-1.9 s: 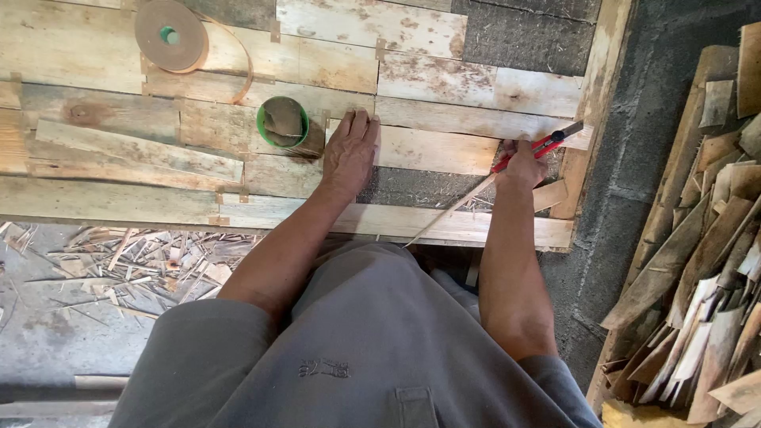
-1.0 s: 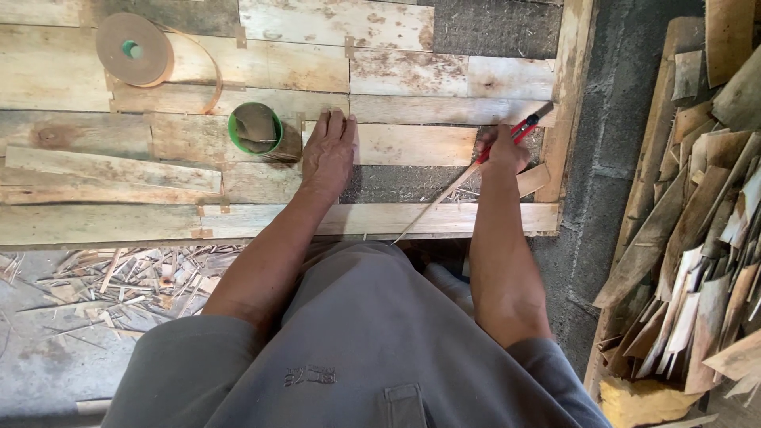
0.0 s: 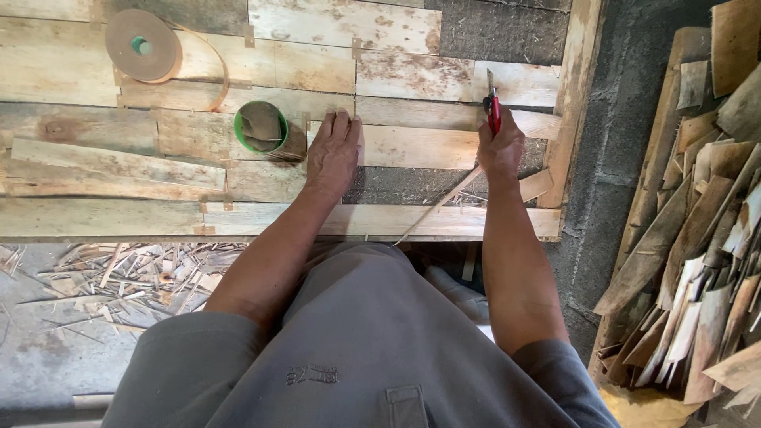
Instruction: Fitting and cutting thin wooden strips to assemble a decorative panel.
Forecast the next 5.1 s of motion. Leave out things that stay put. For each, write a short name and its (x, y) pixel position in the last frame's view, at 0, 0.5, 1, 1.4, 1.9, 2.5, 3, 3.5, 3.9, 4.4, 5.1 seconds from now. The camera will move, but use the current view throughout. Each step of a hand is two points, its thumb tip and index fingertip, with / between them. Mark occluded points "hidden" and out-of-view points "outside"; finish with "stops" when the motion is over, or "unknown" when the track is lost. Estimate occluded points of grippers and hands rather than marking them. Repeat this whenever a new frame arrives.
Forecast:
red utility knife: (493, 109) (537, 120) (542, 125) (555, 177) (564, 186) (573, 160) (566, 156) (559, 153) (563, 150) (562, 154) (564, 160)
left hand: (356, 147)/(355, 116) (356, 146)/(353, 116) (355, 145)/(356, 116) (363, 147)/(354, 108) (455, 182)/(464, 154) (535, 168)/(548, 139) (530, 169)/(543, 143) stops
right hand: (484, 125)/(495, 107) (513, 128)/(530, 123) (515, 128)/(536, 123) (530, 182)/(544, 181) (553, 194)/(569, 183) (565, 183)/(587, 151) (565, 179)/(578, 148) (561, 176)/(573, 146) (565, 176)/(572, 143) (566, 182)/(572, 148) (566, 191)/(571, 162)

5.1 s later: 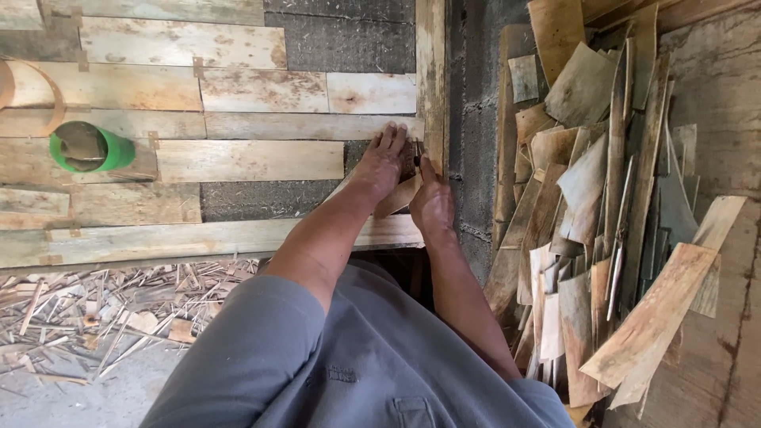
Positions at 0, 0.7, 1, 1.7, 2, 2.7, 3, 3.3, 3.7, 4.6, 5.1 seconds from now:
right hand: (426, 186)/(426, 155) (425, 171)/(428, 140) (425, 168)/(425, 139) (427, 176)/(426, 141) (428, 188)/(426, 154) (424, 169)/(429, 137) stops

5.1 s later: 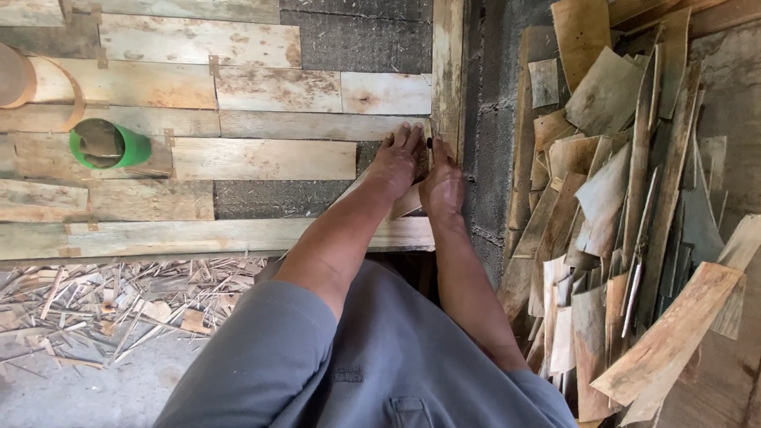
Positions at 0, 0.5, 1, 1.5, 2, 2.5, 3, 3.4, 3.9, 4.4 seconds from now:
red utility knife: (430, 145) (426, 151) (434, 197) (413, 205) stops
left hand: (405, 170)/(421, 140) (417, 173)/(421, 140) (404, 168)/(420, 139) (398, 162)/(413, 142) (390, 175)/(412, 143) (383, 177)/(411, 140) (386, 182)/(409, 135) (386, 180)/(409, 136) (387, 174)/(401, 131) (293, 147)/(272, 116)
right hand: (436, 173)/(438, 140) (431, 177)/(433, 146) (439, 207)/(438, 197) (434, 164)/(433, 157) (424, 139)/(440, 127) (426, 130)/(446, 128) (432, 131)/(439, 126) (447, 141)/(443, 133) (422, 148)/(426, 126) (423, 147)/(426, 129)

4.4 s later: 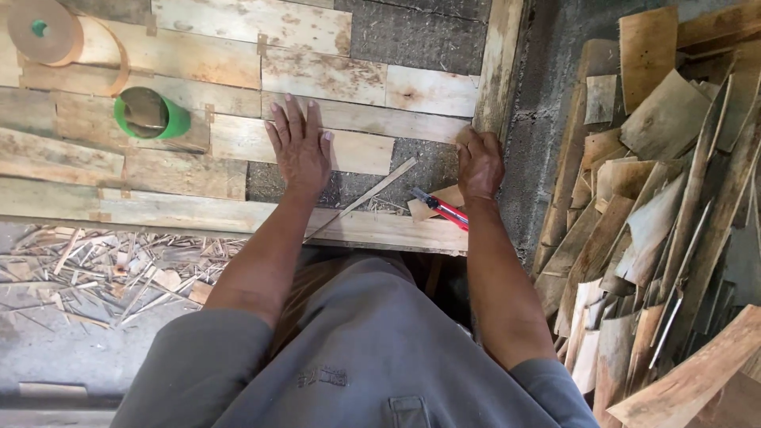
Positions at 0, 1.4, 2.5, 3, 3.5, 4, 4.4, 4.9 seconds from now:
red utility knife: (444, 208) (445, 209) (285, 191) (295, 195) (295, 195) (295, 195) (314, 192) (259, 162)
long thin wood sliver: (367, 195) (385, 201) (163, 245) (54, 263) hidden hidden hidden hidden
small rectangular wood piece: (438, 202) (438, 202) (438, 202) (438, 202) (423, 201) (431, 220) (417, 211) (295, 217)
left hand: (329, 134)/(311, 100) (358, 201)/(357, 195) (195, 258)/(194, 256) (126, 261)/(121, 265) (115, 246)/(102, 251) (278, 208)/(285, 198) (292, 196)/(295, 190) (247, 176)/(242, 170)
right hand: (459, 146)/(465, 128) (459, 200)/(458, 192) (308, 184)/(309, 175) (209, 247)/(198, 210) (443, 195)/(435, 175) (447, 206)/(447, 202) (439, 215)/(439, 215) (309, 227)/(311, 219)

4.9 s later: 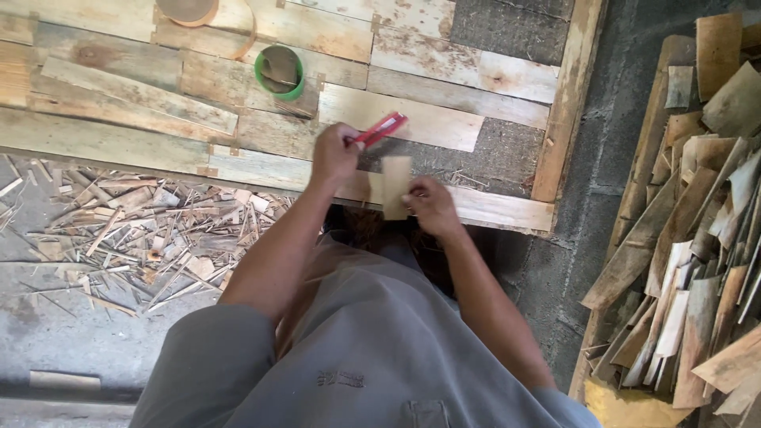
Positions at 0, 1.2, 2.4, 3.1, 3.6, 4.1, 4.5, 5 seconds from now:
red utility knife: (376, 131) (323, 122) stops
bunch of wood splinters: (466, 180) (466, 180) (466, 180) (466, 180) (461, 164) (454, 167) (443, 167) (448, 173)
left hand: (361, 144)/(357, 138) (359, 153)/(352, 139) (427, 200)/(437, 170) (419, 200)/(424, 168) (438, 195)/(447, 164) (414, 202)/(420, 180) (404, 208)/(412, 184) (384, 218)/(391, 195)
right hand: (407, 197)/(410, 190) (542, 179)/(547, 137) (499, 160)/(517, 137) (467, 182)/(494, 160) (493, 185)/(484, 154) (441, 181)/(463, 154) (451, 191)/(443, 174) (462, 188)/(448, 177)

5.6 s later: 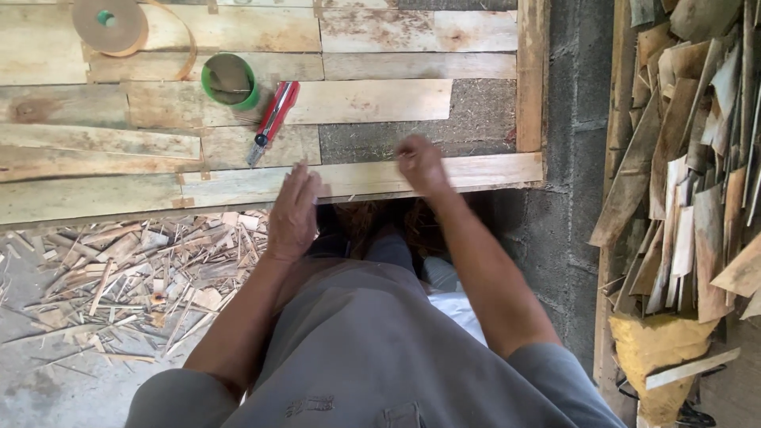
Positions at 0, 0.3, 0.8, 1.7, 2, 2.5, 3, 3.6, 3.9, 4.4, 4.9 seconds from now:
red utility knife: (274, 119) (274, 119) (274, 119) (274, 119) (274, 119) (276, 112) (295, 125) (306, 125) (319, 119) (290, 113) (255, 51)
roll of brown paper tape: (108, 19) (108, 19) (108, 19) (108, 19) (108, 19) (108, 19) (108, 19) (108, 19) (108, 19) (89, 28) (99, 31)
left hand: (311, 196)/(313, 174) (288, 199)/(289, 173) (290, 205)/(284, 178) (241, 166)/(225, 147) (225, 153)/(222, 149) (266, 141)/(260, 137) (273, 137)/(273, 138) (203, 90)/(190, 69) (133, 63)/(126, 53) (135, 25)/(118, 17) (83, 60)/(70, 55)
right hand: (401, 158)/(396, 154) (381, 163)/(389, 151) (459, 123)/(455, 93) (347, 187)/(348, 183) (345, 196)/(344, 187) (386, 196)/(386, 187) (363, 166)/(359, 153) (312, 132)/(311, 126) (314, 131)/(314, 120) (279, 123)/(276, 114) (244, 86)/(237, 43)

